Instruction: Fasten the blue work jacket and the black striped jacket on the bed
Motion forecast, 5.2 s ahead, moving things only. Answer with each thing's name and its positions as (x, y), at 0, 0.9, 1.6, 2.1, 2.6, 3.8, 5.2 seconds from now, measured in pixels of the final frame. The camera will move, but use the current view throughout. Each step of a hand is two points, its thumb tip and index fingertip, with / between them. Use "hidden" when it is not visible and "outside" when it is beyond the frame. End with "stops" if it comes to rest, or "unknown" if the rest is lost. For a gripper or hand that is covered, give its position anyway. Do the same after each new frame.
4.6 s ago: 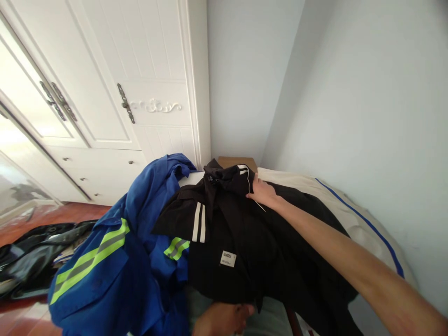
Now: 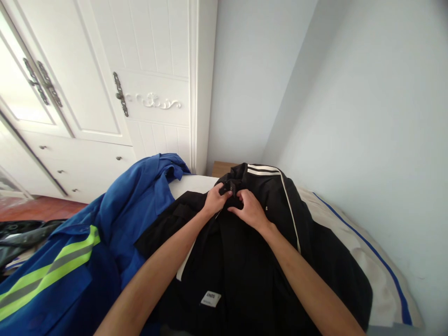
left hand: (231, 192)/(228, 192) (236, 197)/(233, 185) (230, 183)/(224, 183) (242, 206)/(227, 179) (239, 201)/(233, 184) (240, 196)/(238, 198) (237, 194)/(235, 194)
right hand: (230, 207)/(236, 197) (243, 194)/(242, 191) (238, 197)/(236, 198) (241, 194)/(241, 200) (243, 195)/(244, 201) (244, 195)/(243, 197) (253, 190)/(250, 194)

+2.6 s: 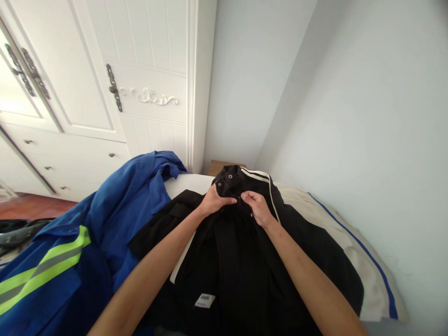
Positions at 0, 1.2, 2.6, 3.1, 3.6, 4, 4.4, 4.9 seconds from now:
left hand: (237, 200)/(231, 184) (238, 196)/(236, 198) (235, 194)/(232, 194) (232, 189)/(231, 194) (221, 180)/(217, 176) (221, 182)/(216, 173) (221, 182)/(216, 173) (219, 180)/(212, 174)
right hand: (240, 194)/(241, 200) (241, 195)/(240, 197) (250, 190)/(248, 193) (251, 195)/(251, 196) (251, 193)/(242, 182) (226, 176)/(216, 168) (222, 175)/(216, 170) (226, 180)/(218, 182)

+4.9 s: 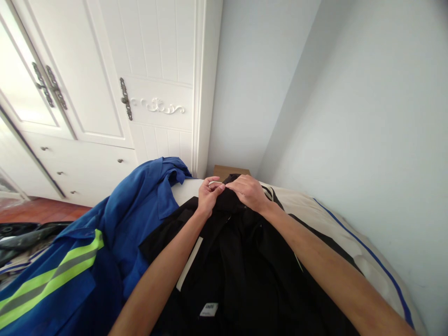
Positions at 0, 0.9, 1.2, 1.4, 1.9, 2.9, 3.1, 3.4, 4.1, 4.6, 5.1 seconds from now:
black jacket with white stripes: (245, 261) (245, 261) (244, 262) (246, 261) (250, 263) (262, 270) (261, 271) (260, 273) (256, 282) (261, 293) (270, 329)
left hand: (226, 186)/(218, 179) (227, 186)/(224, 195) (224, 183)/(222, 192) (223, 182)/(219, 194) (223, 181)/(221, 191) (246, 172)/(251, 178) (246, 173)/(248, 178) (245, 192)/(259, 190) (256, 197)/(262, 206) (241, 178)/(249, 184) (291, 272)/(308, 264)
right hand: (232, 186)/(224, 188) (231, 194)/(224, 197) (242, 200)/(233, 203) (245, 204)/(240, 205) (262, 220)/(258, 219) (267, 209)/(258, 210) (271, 233)/(261, 233) (273, 236)/(270, 235) (277, 246)/(273, 249) (293, 335)/outside (307, 299)/(305, 285)

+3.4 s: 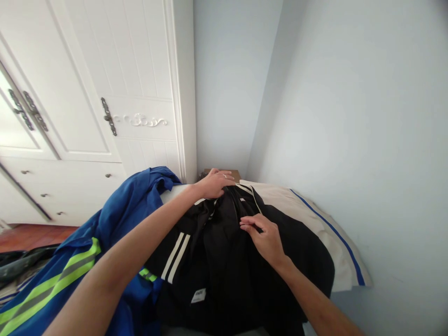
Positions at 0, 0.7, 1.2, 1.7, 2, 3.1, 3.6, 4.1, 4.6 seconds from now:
black jacket with white stripes: (237, 254) (230, 259) (234, 266) (231, 282) (231, 281) (239, 264) (246, 256) (245, 267) (251, 264)
left hand: (224, 191)/(236, 188) (230, 194)/(237, 200) (219, 179)/(227, 183) (245, 242)/(259, 236) (246, 243)/(260, 252) (235, 221)/(239, 223) (250, 273)/(228, 232) (224, 277)/(214, 251) (225, 289)/(217, 262)
right hand: (244, 223)/(241, 222) (243, 228)/(239, 231) (249, 286)/(249, 290) (255, 258)/(257, 251) (259, 257)/(263, 249) outside (280, 331)/(280, 334) (265, 334)/(252, 287) (254, 297)/(259, 314)

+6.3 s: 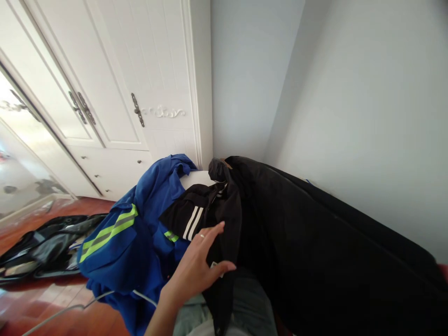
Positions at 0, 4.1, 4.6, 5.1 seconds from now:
black jacket with white stripes: (270, 238) (96, 209) (147, 230) (162, 217)

